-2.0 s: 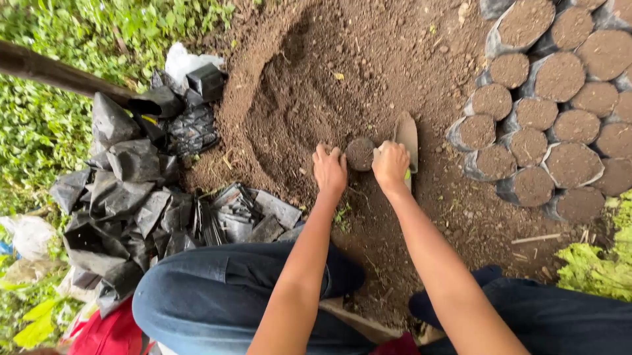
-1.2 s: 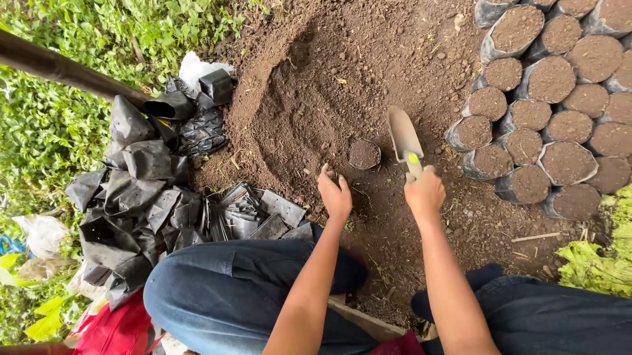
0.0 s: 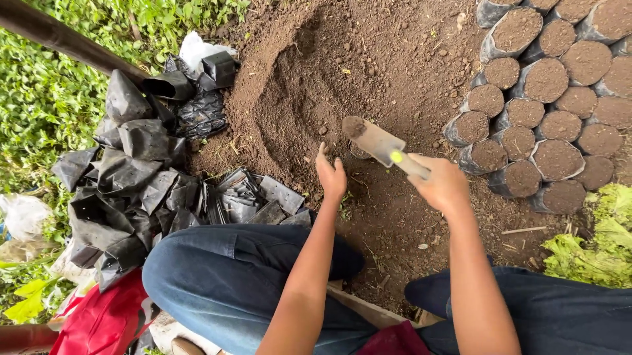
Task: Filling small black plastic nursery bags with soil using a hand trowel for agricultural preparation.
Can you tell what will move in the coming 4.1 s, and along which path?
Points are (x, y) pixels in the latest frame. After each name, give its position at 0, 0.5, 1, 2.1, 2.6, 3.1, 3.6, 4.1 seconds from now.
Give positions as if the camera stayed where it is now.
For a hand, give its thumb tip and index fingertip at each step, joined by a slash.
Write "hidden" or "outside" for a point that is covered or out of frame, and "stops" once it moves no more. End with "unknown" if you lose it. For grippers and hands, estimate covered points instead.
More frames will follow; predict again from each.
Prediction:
hand trowel with green accents: (387, 151) (407, 147) (411, 137) (339, 169) stops
small black nursery bag: (360, 150) (360, 150) (360, 150) (357, 139) (357, 140) (359, 141) (377, 130) (444, 60)
left hand: (335, 159)/(321, 142) (369, 157)/(346, 134) (390, 158)/(375, 129) (343, 139)/(335, 146) (342, 138)/(337, 146) (348, 133)/(351, 126) (362, 117)/(361, 117) (385, 131)/(382, 109)
right hand: (411, 174)/(409, 158) (438, 175)/(428, 157) (436, 169)/(434, 152) (373, 141)/(376, 144) (376, 143)/(376, 148) (353, 157)/(369, 129) (363, 141)/(384, 114) (422, 58)/(456, 59)

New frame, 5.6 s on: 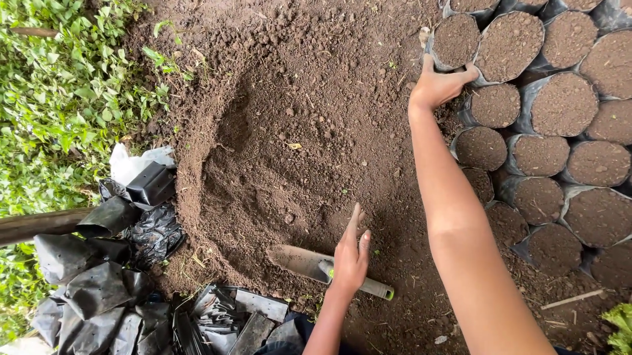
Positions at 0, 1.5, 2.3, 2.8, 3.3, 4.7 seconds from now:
small black nursery bag: (454, 42) (470, 62) stops
small black nursery bag: (96, 289) (96, 289) (96, 289) (96, 289) (119, 286) (390, 304)
left hand: (367, 231)/(355, 205) (348, 294)/(330, 265) (234, 283)/(223, 272) (124, 294)/(100, 289) (104, 290)/(113, 286) (357, 298)/(369, 301)
right hand: (429, 55)/(468, 61) (402, 228)/(417, 199) (395, 347)/(395, 322) (402, 343)/(403, 320) (402, 331)/(400, 313) (403, 318)/(405, 309)

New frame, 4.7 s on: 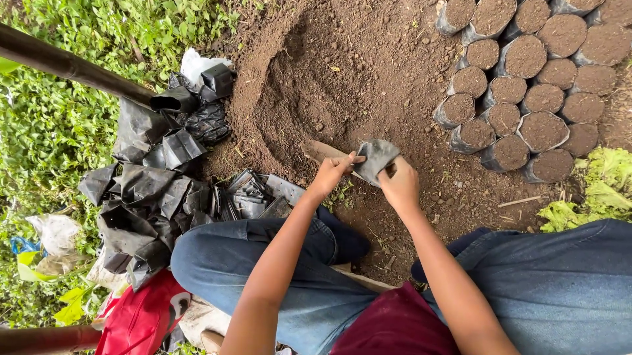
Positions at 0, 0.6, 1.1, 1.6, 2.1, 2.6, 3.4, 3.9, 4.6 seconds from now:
hand trowel with green accents: (331, 157) (331, 157) (325, 155) (392, 89) (358, 110) (351, 107) (379, 115) (370, 124) (381, 98)
small black nursery bag: (376, 161) (363, 168) (343, 166) (336, 152) (336, 159) (332, 159) (340, 133) (344, 133) (354, 136)
left hand: (356, 153)/(361, 164) (349, 171)/(342, 149) (330, 163)/(321, 146) (325, 155)/(312, 142) (325, 159)/(315, 149) (322, 166)/(317, 161) (333, 138)/(326, 125) (341, 143)/(337, 124) (341, 143)/(343, 134)
right hand: (383, 167)/(385, 166) (380, 168)/(383, 173) (356, 185)/(365, 172) (402, 124)/(406, 106) (368, 143)/(369, 124) (360, 132)/(364, 120) (412, 134)/(416, 124) (401, 137)/(405, 132) (424, 114)/(421, 110)

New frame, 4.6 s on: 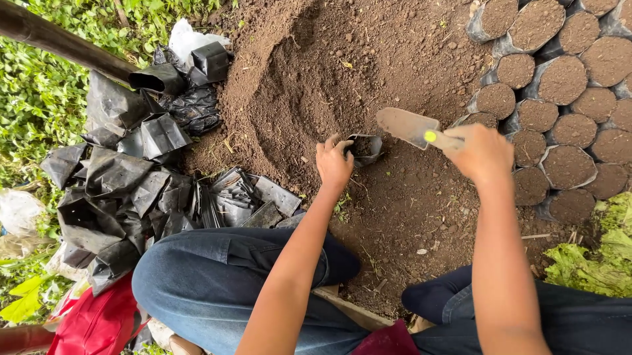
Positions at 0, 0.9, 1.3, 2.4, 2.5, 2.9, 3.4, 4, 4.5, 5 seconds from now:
hand trowel with green accents: (421, 133) (360, 118) (383, 116) (376, 138) (395, 120) (359, 111) (367, 116) (362, 100) (385, 100) (394, 115)
left hand: (347, 154)/(350, 143) (361, 164)/(356, 158) (361, 162)/(354, 148) (354, 169)/(351, 162) (355, 168)/(351, 161) (355, 163)/(349, 149) (350, 161)/(345, 145) (349, 152)/(354, 167) (354, 153)/(352, 159) (371, 162)/(363, 161)
right hand: (450, 142)/(446, 136) (379, 136)/(374, 126) (398, 132)/(397, 118) (400, 128)/(403, 124) (423, 120)/(428, 115) (372, 146)/(377, 142) (377, 151)/(381, 151) (372, 134)/(381, 130) (392, 135)/(397, 139) (405, 141)/(408, 151)

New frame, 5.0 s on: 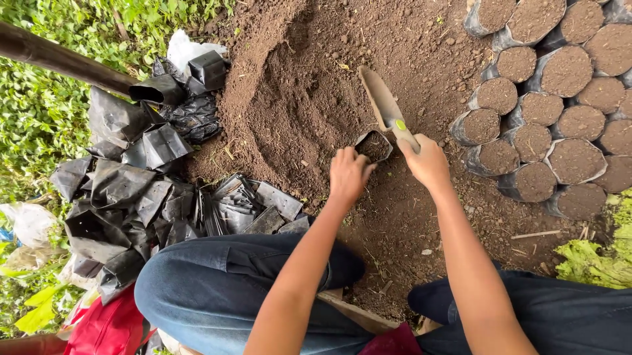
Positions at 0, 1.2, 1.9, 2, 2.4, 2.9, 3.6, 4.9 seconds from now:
hand trowel with green accents: (392, 116) (342, 138) (386, 174) (395, 181) (418, 203) (409, 198) (411, 199) (406, 203)
small black nursery bag: (373, 147) (366, 157) (366, 157) (366, 157) (371, 154) (371, 155) (373, 159) (376, 163)
left hand: (372, 165)/(364, 163) (314, 141)/(320, 135) (339, 159)/(341, 148) (342, 161)/(342, 151) (375, 189)/(363, 169) (373, 187)/(364, 164) (365, 185)/(364, 172) (374, 193)/(364, 172)
right hand: (404, 142)/(408, 152) (342, 165)/(355, 155) (399, 207)/(407, 187) (411, 213)/(417, 195) (437, 228)/(443, 213) (427, 217)/(435, 206) (440, 215)/(440, 208) (429, 242)/(422, 221)

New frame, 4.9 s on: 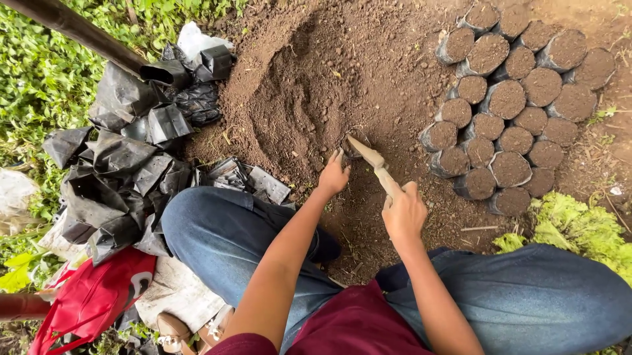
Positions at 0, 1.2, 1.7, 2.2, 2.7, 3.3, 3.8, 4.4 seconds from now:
hand trowel with green accents: (376, 163) (338, 173) (345, 166) (345, 166) (345, 166) (345, 166) (341, 159) (323, 141)
left hand: (350, 168)/(343, 151) (319, 136)/(315, 123) (342, 140)/(333, 140) (347, 140)/(335, 145) (347, 136)/(336, 140) (347, 143)/(333, 146) (313, 118)/(309, 118) (318, 108)/(317, 107)
right hand: (392, 197)/(388, 181) (356, 196)/(354, 184) (369, 142)/(372, 146) (372, 140)/(377, 141) (374, 139)/(378, 142) (366, 167)/(375, 171) (359, 181)/(363, 172) (336, 160)/(340, 152)

